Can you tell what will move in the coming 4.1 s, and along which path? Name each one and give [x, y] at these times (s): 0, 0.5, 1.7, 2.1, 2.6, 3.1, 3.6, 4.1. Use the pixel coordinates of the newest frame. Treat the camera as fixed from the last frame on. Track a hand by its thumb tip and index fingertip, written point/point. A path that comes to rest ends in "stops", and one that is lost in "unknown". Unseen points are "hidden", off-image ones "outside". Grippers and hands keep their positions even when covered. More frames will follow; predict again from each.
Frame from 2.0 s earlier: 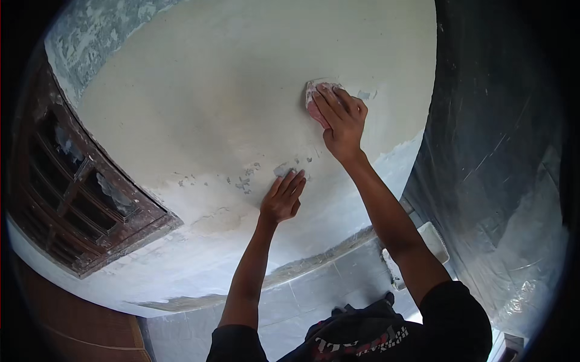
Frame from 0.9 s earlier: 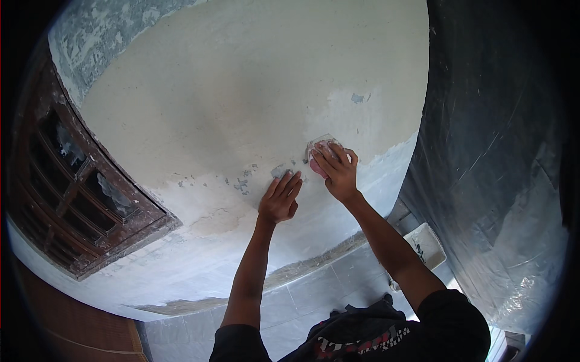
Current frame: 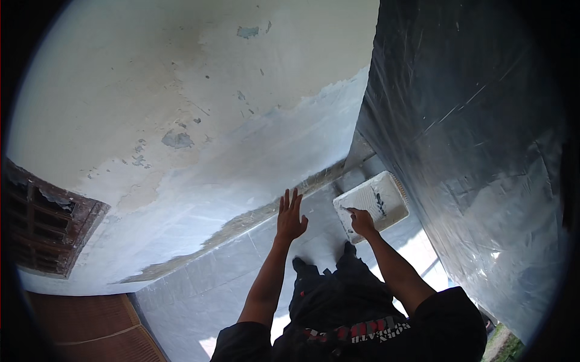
pink plastic putty scraper: [349, 213] [387, 206] [373, 218] [359, 202] [303, 99] [223, 52] [223, 52] [248, 59]
left hand: [303, 217]/[301, 195] [352, 240]/[347, 223] [350, 225]/[334, 214] [325, 209]/[314, 189] [255, 157]/[250, 133] [221, 140]/[224, 120] stops
right hand: [351, 216]/[346, 209] [388, 206]/[387, 201] [375, 222]/[369, 215] [362, 202]/[361, 194] [304, 108]/[303, 93] [243, 62]/[214, 47] [244, 68]/[219, 48] [263, 73]/[240, 52]

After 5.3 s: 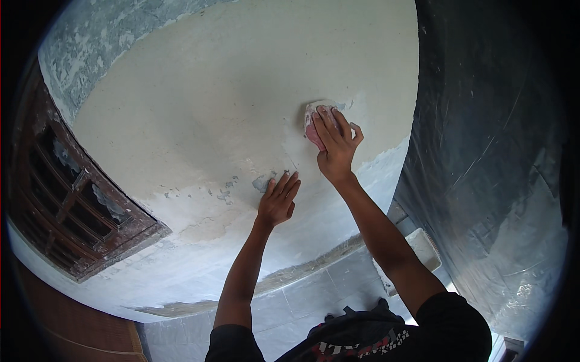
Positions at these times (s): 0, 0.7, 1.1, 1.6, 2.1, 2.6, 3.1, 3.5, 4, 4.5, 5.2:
pink plastic putty scraper: [319, 122] [320, 130] [326, 100] [386, 269] [421, 265] [417, 253] [410, 245] [409, 260] [406, 261] [407, 259] [401, 252]
left hand: [290, 199]/[296, 181] [286, 200]/[292, 184] [292, 207]/[297, 186] [344, 260]/[345, 241] [387, 289]/[385, 274] [387, 288]/[381, 272] [391, 286]/[384, 268] [391, 285]/[384, 268] [392, 284]/[384, 267] [390, 286]/[383, 269] [376, 265]/[369, 246]
right hand: [328, 141]/[315, 117] [330, 145]/[317, 123] [336, 118]/[322, 93] [389, 272]/[383, 267] [423, 262]/[422, 261] [419, 253]/[417, 249] [412, 247]/[410, 243] [410, 264]/[407, 259] [406, 266]/[403, 262] [407, 264]/[405, 263] [404, 253]/[402, 248]

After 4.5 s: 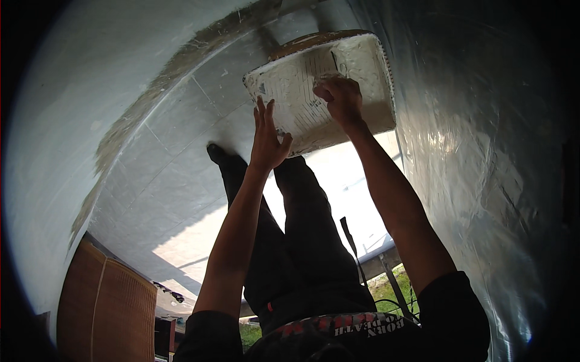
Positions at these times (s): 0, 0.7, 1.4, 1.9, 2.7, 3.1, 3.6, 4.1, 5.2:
pink plastic putty scraper: [327, 84] [308, 102] hidden hidden hidden hidden hidden hidden hidden
left hand: [286, 133]/[270, 100] [228, 137]/[192, 93] unknown
right hand: [325, 93]/[322, 92] [318, 107]/[314, 87] unknown

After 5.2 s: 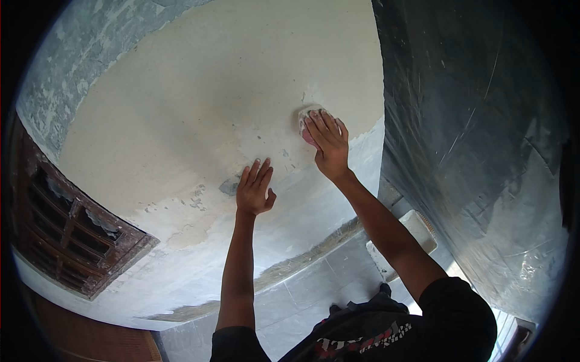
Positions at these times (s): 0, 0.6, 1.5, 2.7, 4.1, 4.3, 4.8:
pink plastic putty scraper: [311, 125] [378, 259] [398, 231] [403, 253] [363, 190] [341, 142] [307, 95]
left hand: [268, 190]/[270, 169] [338, 248]/[335, 229] [379, 273]/[364, 265] [383, 272]/[370, 265] [338, 213]/[330, 193] [304, 188]/[301, 168] [279, 166]/[279, 148]
right hand: [320, 141]/[308, 122] [382, 259]/[374, 254] [399, 237]/[395, 232] [405, 257]/[403, 252] [367, 191]/[363, 180] [345, 150]/[340, 139] [325, 107]/[306, 89]

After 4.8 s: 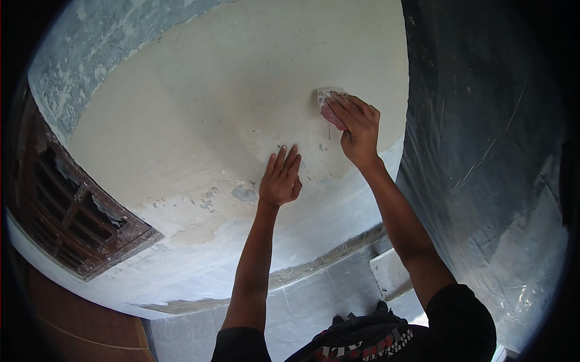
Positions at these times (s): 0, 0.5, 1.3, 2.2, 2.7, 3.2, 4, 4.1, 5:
pink plastic putty scraper: [333, 107] [335, 143] [329, 143] [337, 112] [342, 103] [336, 124] [336, 127] [335, 161] [379, 270]
right hand: [349, 122]/[332, 101] [346, 153]/[332, 135] [339, 156]/[327, 139] [347, 132]/[336, 110] [348, 130]/[339, 105] [344, 146]/[332, 123] [345, 143]/[333, 123] [343, 175]/[331, 159] [380, 268]/[372, 265]

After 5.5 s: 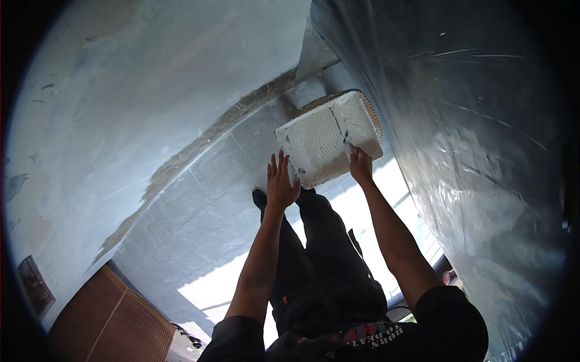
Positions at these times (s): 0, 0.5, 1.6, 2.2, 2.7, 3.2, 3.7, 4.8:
pink plastic putty scraper: [350, 152] [322, 156] [345, 138] [326, 90] hidden hidden outside [125, 16]
left hand: [293, 180]/[284, 156] [301, 165]/[282, 152] [297, 164]/[279, 155] [259, 117]/[243, 84] unknown
right hand: [350, 153]/[347, 145] [325, 163]/[321, 150] [343, 137]/[342, 136] [337, 94]/[333, 73] unknown

